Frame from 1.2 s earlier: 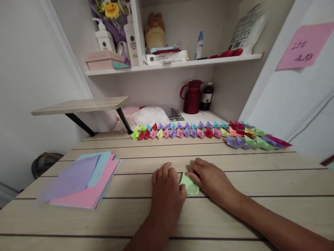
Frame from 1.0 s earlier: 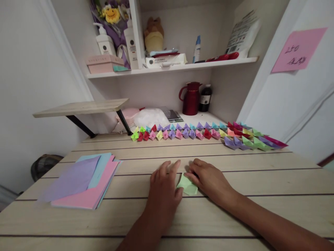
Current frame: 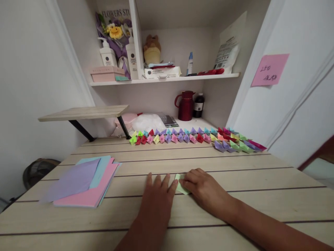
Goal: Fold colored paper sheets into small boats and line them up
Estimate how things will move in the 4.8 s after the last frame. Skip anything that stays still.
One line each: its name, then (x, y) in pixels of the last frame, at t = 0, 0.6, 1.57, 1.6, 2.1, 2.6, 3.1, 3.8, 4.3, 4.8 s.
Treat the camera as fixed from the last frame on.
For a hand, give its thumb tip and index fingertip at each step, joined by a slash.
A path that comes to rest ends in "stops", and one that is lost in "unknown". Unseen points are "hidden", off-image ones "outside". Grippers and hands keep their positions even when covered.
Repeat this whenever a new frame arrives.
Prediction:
light green folded paper: (182, 184) (184, 183) (184, 172) (184, 172) (181, 184) (180, 180) (182, 181) (184, 180) stops
left hand: (170, 196)/(179, 184) (164, 180)/(170, 169) (180, 170)/(181, 170) (179, 169)/(180, 170) (178, 173)/(178, 176) (163, 169)/(165, 163) (179, 191)/(179, 185) (180, 187)/(182, 187) (180, 184)/(182, 188) (177, 175)/(178, 182)
right hand: (185, 186)/(182, 188) (187, 182)/(185, 185) (186, 171)/(189, 179) (186, 172)/(188, 181) (192, 176)/(186, 161) (188, 179)/(187, 184) (191, 181)/(186, 182) (191, 183)/(188, 184) (190, 177)/(189, 181) (189, 175)/(190, 179)

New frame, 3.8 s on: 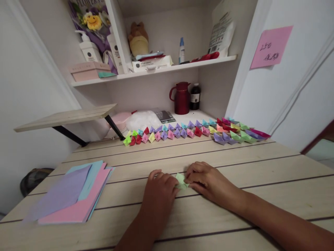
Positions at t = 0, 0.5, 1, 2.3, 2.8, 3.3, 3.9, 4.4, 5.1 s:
left hand: (177, 189)/(180, 189) (178, 186)/(179, 191) (174, 176)/(175, 183) (179, 192)/(183, 192) (176, 188)/(182, 190) (178, 182)/(177, 172) (173, 178)/(174, 175) (172, 176)/(178, 179) (169, 175)/(172, 183)
right hand: (190, 184)/(185, 186) (188, 177)/(187, 182) (186, 175)/(188, 179) (192, 182)/(178, 178) (189, 180)/(193, 183) (186, 180)/(191, 179) (184, 179)/(189, 179) (184, 178)/(187, 179) (182, 175)/(185, 178)

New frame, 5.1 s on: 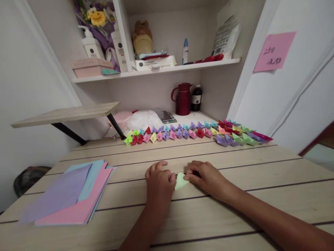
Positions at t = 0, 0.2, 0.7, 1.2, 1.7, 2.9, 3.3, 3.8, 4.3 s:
light green folded paper: (181, 181) (181, 182) (181, 182) (180, 179) (182, 179) (183, 170) (182, 168) (185, 176) (180, 171)
left hand: (172, 176)/(175, 185) (173, 173)/(176, 186) (175, 177)/(174, 186) (179, 189)/(182, 171) (184, 207)/(187, 184) (181, 184)/(178, 160) (182, 173)/(182, 178) (185, 175)/(183, 179) (181, 171)/(178, 170)
right hand: (186, 176)/(189, 180) (186, 176)/(189, 180) (185, 177)/(190, 176) (185, 176)/(187, 177) (190, 173)/(184, 174) (192, 174)/(192, 173) (187, 173)/(187, 167) (184, 172)/(182, 170) (187, 175)/(178, 157)

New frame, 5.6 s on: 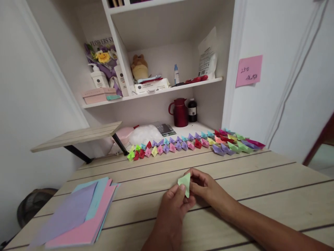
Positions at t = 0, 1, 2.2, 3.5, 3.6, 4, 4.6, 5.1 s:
light green folded paper: (185, 183) (186, 192) (179, 182) (181, 178) (181, 180) (181, 182) (186, 189) (185, 191)
left hand: (187, 185)/(190, 184) (182, 180)/(193, 186) (177, 181)/(174, 176) (186, 182)/(182, 175) (186, 184)/(185, 182) (176, 185)/(181, 187) (184, 191)/(186, 203) (184, 187)/(184, 201)
right hand: (186, 186)/(189, 185) (195, 191)/(185, 188) (188, 176)/(185, 194) (184, 180)/(188, 186) (184, 182)/(188, 187) (187, 190)/(184, 176) (189, 189)/(190, 193) (188, 192)/(189, 195)

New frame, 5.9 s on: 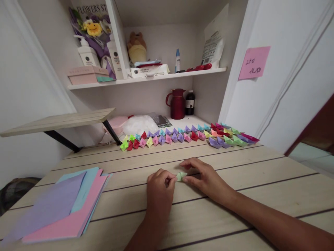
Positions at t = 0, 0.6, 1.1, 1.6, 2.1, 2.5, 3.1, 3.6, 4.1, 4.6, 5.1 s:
left hand: (173, 179)/(175, 184) (173, 178)/(177, 175) (163, 177)/(172, 169) (170, 182)/(176, 175) (172, 177)/(176, 179) (173, 178)/(177, 180) (174, 178)/(178, 179) (172, 178)/(175, 179) (174, 177)/(176, 176) (177, 178)/(179, 179) (174, 178)/(177, 178)
right hand: (185, 177)/(181, 168) (186, 175)/(186, 178) (183, 186)/(181, 174) (182, 178)/(176, 174) (183, 175)/(178, 171) (183, 176)/(183, 178) (185, 175)/(184, 178) (182, 174)/(183, 177) stops

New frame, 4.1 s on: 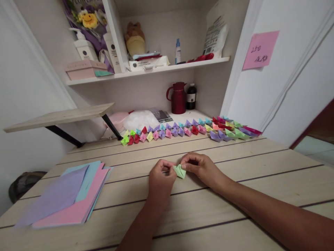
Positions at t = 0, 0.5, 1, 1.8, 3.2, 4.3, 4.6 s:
right hand: (181, 165)/(182, 168) (182, 166)/(182, 170) (182, 167)/(180, 169) (184, 165)/(182, 169) (187, 164)/(182, 166) (183, 170)/(174, 157) (183, 168)/(175, 158)

